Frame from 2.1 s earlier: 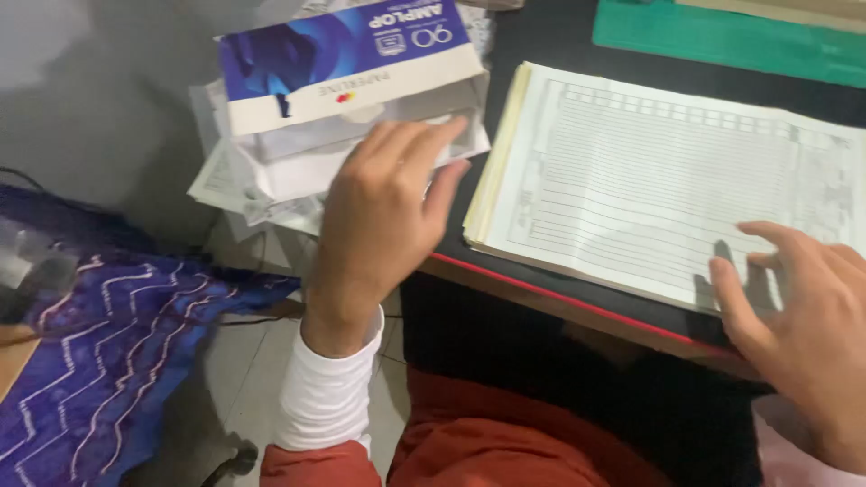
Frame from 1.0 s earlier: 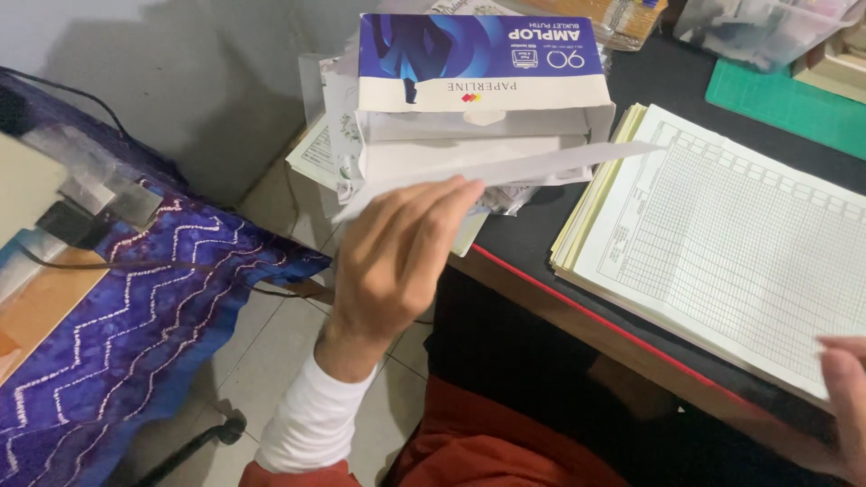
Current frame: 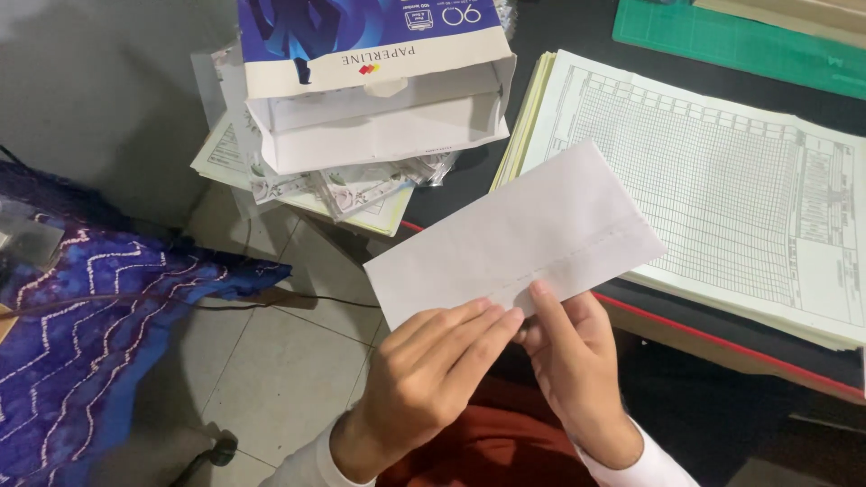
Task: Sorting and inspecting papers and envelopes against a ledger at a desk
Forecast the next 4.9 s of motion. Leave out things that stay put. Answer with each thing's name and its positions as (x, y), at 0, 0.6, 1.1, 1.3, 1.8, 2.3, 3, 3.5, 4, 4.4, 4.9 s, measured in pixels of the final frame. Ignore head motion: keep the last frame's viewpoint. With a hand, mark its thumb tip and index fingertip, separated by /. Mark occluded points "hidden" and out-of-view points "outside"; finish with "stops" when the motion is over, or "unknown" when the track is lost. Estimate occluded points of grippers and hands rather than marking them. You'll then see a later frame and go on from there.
white envelope: (514, 243) (661, 318) (635, 308) (637, 304) (639, 318) (569, 270) (628, 268) outside outside outside outside
white printed grid form: hidden hidden hidden hidden hidden (724, 321) (688, 432) outside outside outside outside
left hand: (517, 335)/(513, 311) (586, 356)/(572, 349) (556, 322)/(550, 299) (561, 331)/(557, 311) (572, 341)/(577, 301) (525, 302)/(531, 284) (596, 305)/(589, 283) outside outside outside outside
right hand: (540, 288)/(536, 297) (634, 333)/(656, 322) (691, 342)/(745, 303) (672, 339)/(711, 332) (656, 358)/(675, 330) (767, 363)/(786, 371) (773, 473)/outside outside outside outside outside

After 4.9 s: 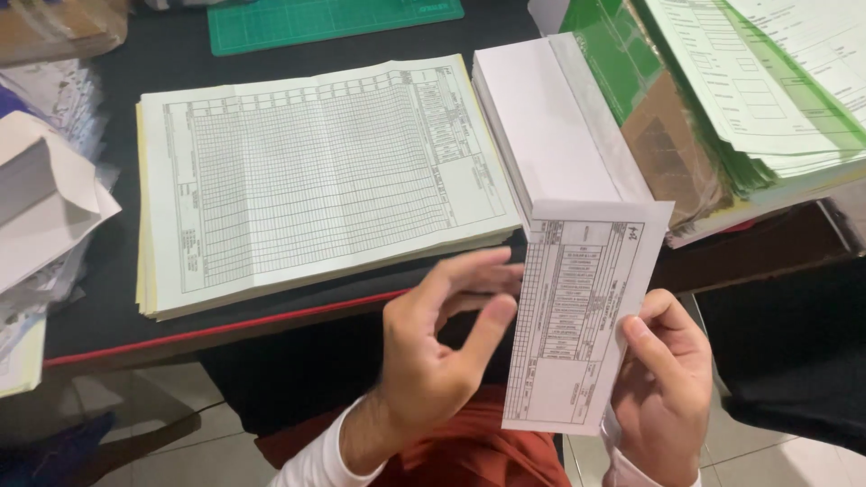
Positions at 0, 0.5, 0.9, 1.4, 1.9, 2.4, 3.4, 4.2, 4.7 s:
white printed grid form: (579, 314) (422, 308) (387, 334) (371, 342) (359, 363) (445, 322) (421, 318) (321, 180) (312, 167)
left hand: (511, 302)/(507, 250) (393, 363)/(371, 333) (349, 391)/(324, 376) (314, 401)/(352, 346) (289, 423)/(339, 356) (279, 424)/(238, 370) (316, 410)/(345, 372) (127, 317)/(108, 270) (156, 232)/(164, 200)
right hand: (633, 320)/(639, 337) (455, 337)/(479, 311) (421, 358)/(435, 335) (409, 358)/(412, 351) (392, 367)/(392, 326) (476, 311)/(479, 303) (536, 293)/(529, 271) (524, 105)/(516, 96) (470, 101)/(454, 104)

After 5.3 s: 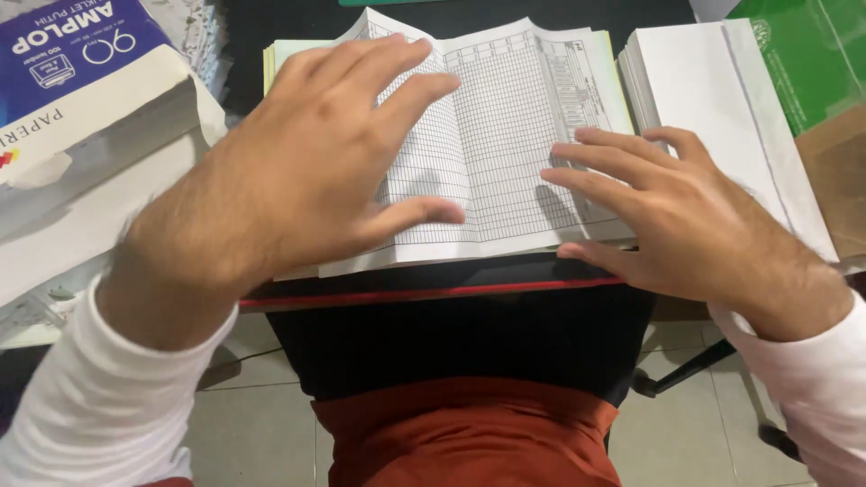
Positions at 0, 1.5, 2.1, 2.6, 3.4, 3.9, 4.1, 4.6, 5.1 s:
left hand: (463, 216)/(451, 84) (573, 92)/(560, 43) (573, 93)/(566, 39) (571, 92)/(560, 42) (582, 122)/(587, 47) (475, 178)/(495, 113) (417, 159)/(433, 92) (387, 138)/(386, 38) (396, 125)/(386, 34)
right hand: (566, 251)/(544, 176) (543, 284)/(544, 248) (552, 247)/(580, 190) (546, 245)/(571, 198) (528, 247)/(548, 209) (530, 245)/(548, 212) (529, 246)/(550, 212) (527, 254)/(548, 213) (526, 254)/(538, 187)

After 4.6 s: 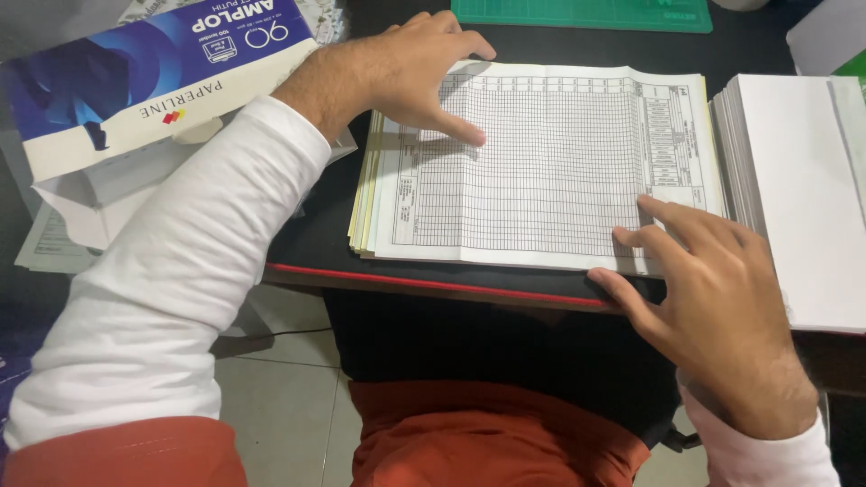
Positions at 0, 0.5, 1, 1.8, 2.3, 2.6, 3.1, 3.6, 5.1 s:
white envelope: (156, 196) (156, 196) (156, 196) (156, 196) (156, 196) (156, 196) (156, 196) (156, 196) (245, 192)
left hand: (479, 148)/(491, 58) (486, 138)/(491, 54) (557, 229)/(586, 168) (454, 249)/(491, 82) (632, 190)/(666, 138) (627, 162)/(664, 118) (640, 127)/(644, 66) (627, 67)/(616, 6) (249, 254)/(219, 218)
right hand: (597, 276)/(624, 240) (596, 276)/(618, 214) (597, 255)/(624, 228) (593, 250)/(625, 219) (590, 251)/(615, 225) (595, 248)/(617, 220) (608, 280)/(626, 244) (615, 293)/(631, 261) (649, 284)/(631, 313)

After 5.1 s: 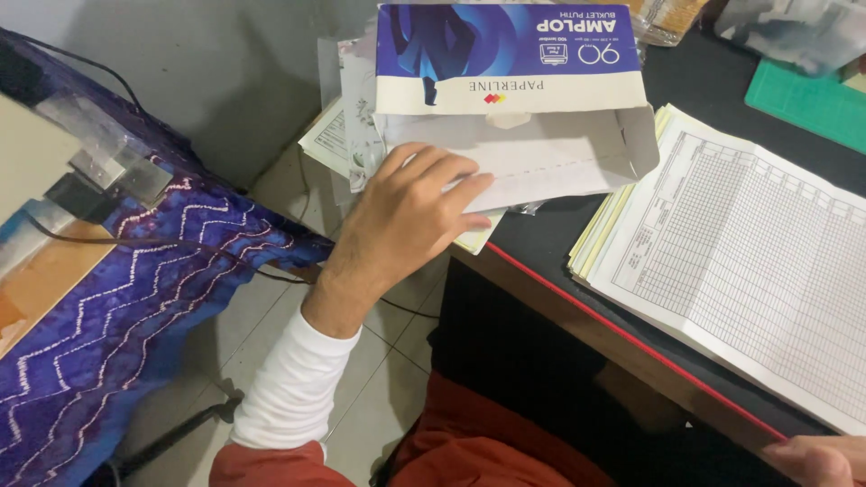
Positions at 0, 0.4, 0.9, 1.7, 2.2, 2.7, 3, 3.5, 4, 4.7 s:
white envelope: (521, 169) (546, 172) (760, 389) (720, 392) (743, 428) (792, 438) (795, 449) (794, 460) (796, 474) (779, 478)
left hand: (477, 219)/(483, 180) (483, 218)/(492, 213) (692, 455)/(683, 395) (672, 422)/(684, 369) (682, 442)/(718, 419) (732, 445)/(784, 421) (747, 451)/(788, 427) (727, 459)/(783, 453) (712, 458)/(775, 456) (700, 453)/(745, 390)
right hand: (820, 446)/(770, 463) (765, 445)/(711, 446) (716, 419)/(701, 431) (818, 471)/outside (782, 473)/(784, 468) outside/(798, 478) outside/(766, 486) outside outside outside

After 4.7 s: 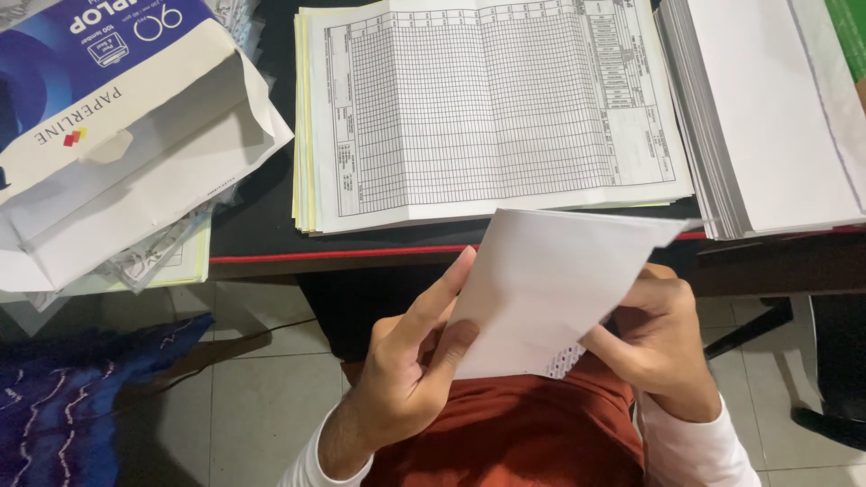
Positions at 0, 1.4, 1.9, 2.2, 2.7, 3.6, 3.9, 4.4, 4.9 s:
white envelope: (555, 291) (776, 67) (783, 87) (773, 75) stops
yellow printed form: hidden (799, 331) (855, 325) (848, 319) (739, 251) (614, 255) (593, 264) (623, 268) (504, 102)
left hand: (470, 328)/(460, 257) (712, 80)/outside (822, 96)/outside (799, 110)/(762, 1) (663, 301)/(676, 267) (459, 326)/(428, 297) (437, 310)/(407, 307) (418, 349)/(410, 325) (317, 154)/(288, 79)
right hand: (565, 308)/(599, 336) outside outside outside/(863, 329) (748, 295)/(759, 284) (724, 279)/(735, 274) (733, 269)/(783, 253) (790, 258)/(850, 229) (784, 36)/(808, 8)

